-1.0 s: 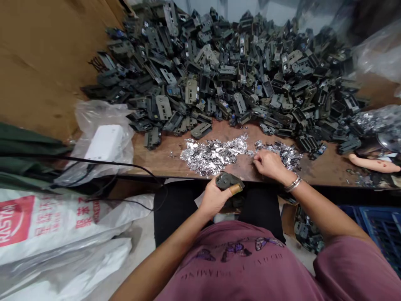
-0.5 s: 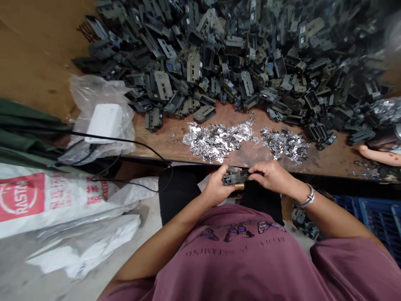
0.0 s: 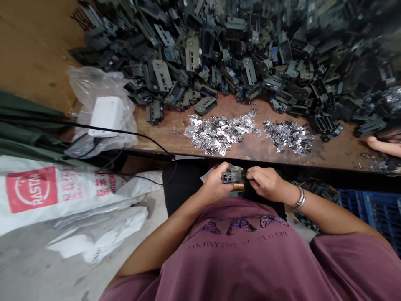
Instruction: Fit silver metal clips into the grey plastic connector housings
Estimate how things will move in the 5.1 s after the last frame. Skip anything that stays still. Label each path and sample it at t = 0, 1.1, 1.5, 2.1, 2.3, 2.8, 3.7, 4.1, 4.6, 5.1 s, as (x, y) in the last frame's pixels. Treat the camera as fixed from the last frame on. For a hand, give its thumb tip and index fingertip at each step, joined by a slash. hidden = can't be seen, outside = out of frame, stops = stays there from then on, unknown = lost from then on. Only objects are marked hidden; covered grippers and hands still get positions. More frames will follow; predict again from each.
grey plastic connector housing: (233, 176) (228, 175) (231, 178) (212, 178) (215, 178) (228, 176) (229, 177) (216, 171) (210, 183) hidden
left hand: (243, 186)/(238, 175) (239, 181)/(230, 169) (236, 192)/(234, 171) (217, 172)/(217, 166) (220, 167)/(218, 166) (234, 173)/(231, 163) (236, 185)/(229, 176) (223, 171)/(218, 178) (213, 163)/(220, 171) (233, 167)/(231, 170)
right hand: (251, 178)/(245, 181) (244, 171)/(240, 166) (242, 175)/(238, 164) (235, 149)/(233, 152) (248, 151)/(246, 152) (239, 161)/(240, 161) (235, 177)/(228, 176) (243, 176)/(237, 172) (257, 142)/(254, 140) (249, 101)/(253, 90)

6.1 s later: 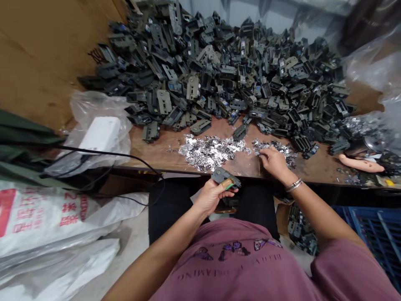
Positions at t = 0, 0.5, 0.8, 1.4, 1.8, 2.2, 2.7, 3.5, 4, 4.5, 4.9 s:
grey plastic connector housing: (225, 179) (224, 183) (227, 183) (226, 195) (226, 197) (225, 197) (224, 201) (222, 196) (225, 195) (225, 188) (222, 191)
small silver metal clip: hidden (248, 168) (245, 172) (237, 193) hidden hidden hidden hidden hidden hidden hidden
left hand: (233, 181)/(232, 181) (235, 188)/(228, 181) (237, 190)/(229, 182) (238, 205)/(232, 192) (235, 206)/(230, 194) (236, 204)/(226, 193) (231, 194)/(232, 189) (231, 190)/(229, 185) (233, 190)/(231, 182) (234, 195)/(229, 186) (233, 198)/(226, 192)
right hand: (261, 155)/(258, 153) (250, 167)/(252, 167) (248, 173)/(249, 176) (246, 197)/(238, 199) (242, 197)/(238, 199) (236, 192)/(234, 189) (236, 189)/(231, 183) (249, 166)/(248, 167) (245, 171)/(247, 173) (234, 188)/(228, 187) (236, 191)/(230, 185)

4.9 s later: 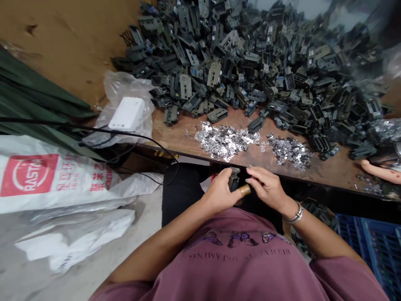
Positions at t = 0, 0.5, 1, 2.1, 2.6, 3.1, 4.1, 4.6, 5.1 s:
grey plastic connector housing: (234, 179) (217, 187) (220, 200) hidden hidden hidden hidden hidden hidden
grey plastic connector housing: (256, 125) (256, 125) (252, 126) (236, 173) (241, 180) (236, 185) (237, 187) (235, 189) (235, 190)
left hand: (244, 188)/(237, 181) (218, 167)/(223, 176) (232, 183)/(227, 192) (248, 177)/(241, 177) (251, 188)/(245, 177) (245, 195)/(242, 184) (244, 198)/(240, 187) (244, 201)/(238, 188) (243, 203)/(237, 191)
right hand: (248, 181)/(243, 174) (254, 174)/(250, 173) (259, 132)/(253, 120) (265, 151)/(264, 153) (255, 179)/(254, 180) (252, 189)/(246, 189) (251, 192)/(247, 191) (249, 193)/(244, 187) (249, 197)/(242, 195)

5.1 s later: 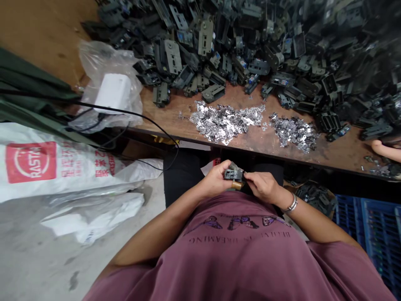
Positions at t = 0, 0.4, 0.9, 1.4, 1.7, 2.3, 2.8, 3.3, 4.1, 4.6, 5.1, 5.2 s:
grey plastic connector housing: (234, 174) (234, 173) (232, 171) (232, 172) (225, 174) (219, 171) (230, 174) (234, 171) (233, 162) (230, 165) (214, 172) (211, 174)
left hand: (242, 186)/(236, 175) (242, 185)/(236, 174) (242, 182)/(232, 171) (237, 184)/(232, 169) (230, 170)/(233, 164) (227, 161)/(226, 161) (238, 163)/(236, 164) (243, 163)/(240, 161) (241, 170)/(239, 160) (244, 174)/(234, 167) (213, 151)/(219, 161) (207, 150)/(218, 162)
right hand: (248, 180)/(241, 178) (249, 178)/(244, 174) (252, 180)/(247, 171) (242, 168)/(238, 161) (235, 164)/(231, 158) (258, 138)/(256, 138) (266, 139)/(263, 137) (270, 144)/(268, 143) (241, 162)/(237, 162) (244, 167)/(238, 159) (247, 157)/(244, 155) (246, 149)/(242, 148)

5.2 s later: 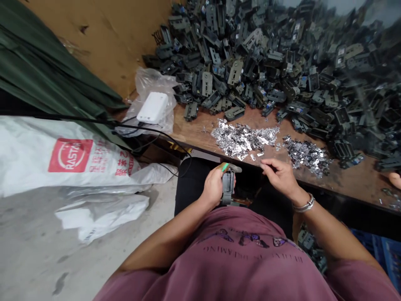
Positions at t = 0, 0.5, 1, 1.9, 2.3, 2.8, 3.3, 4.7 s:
grey plastic connector housing: (234, 113) (234, 113) (234, 131) (248, 172) (248, 185) (243, 185) (244, 189) (247, 177)
small silver metal clip: hidden hidden hidden (268, 164) (263, 184) hidden hidden hidden
left hand: (227, 163)/(234, 176) (244, 184)/(238, 188) (241, 172)/(242, 171) (258, 181)/(249, 173) (256, 195)/(252, 182) (250, 195)/(244, 187) (252, 200)/(247, 183) (256, 186)/(253, 177)
right hand: (262, 166)/(258, 164) (242, 124)/(241, 113) (239, 133)/(236, 132) (271, 165)/(269, 166) (265, 184)/(261, 186) (262, 194)/(255, 188) (259, 188)/(253, 178) (256, 179)/(253, 179)

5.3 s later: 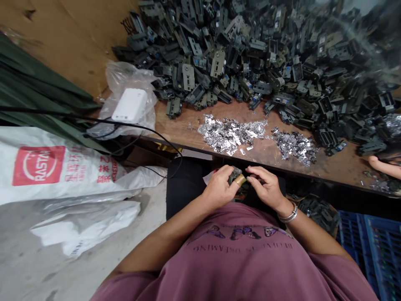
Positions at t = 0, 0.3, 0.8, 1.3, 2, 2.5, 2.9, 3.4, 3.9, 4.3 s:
grey plastic connector housing: (236, 176) (229, 173) (223, 182) (221, 187) (228, 176) hidden hidden hidden hidden hidden
grey plastic connector housing: (287, 116) (287, 116) (287, 116) (287, 116) (287, 116) (287, 116) (285, 115) (254, 146) (244, 170) (239, 166)
left hand: (243, 179)/(235, 182) (236, 173)/(235, 175) (215, 162)/(225, 166) (219, 165)/(227, 177) (243, 181)/(234, 174) (234, 174)/(229, 181) (251, 183)/(247, 178) (250, 159)/(251, 163) (252, 172)/(248, 171) (249, 174)/(241, 166)
right hand: (250, 178)/(245, 172) (251, 176)/(247, 174) (251, 174)/(247, 173) (245, 178)/(241, 178) (244, 181)/(240, 182) (281, 133)/(281, 129) (284, 123)/(288, 116) (257, 159)/(257, 152) (272, 138)/(269, 136) (263, 154)/(264, 157)

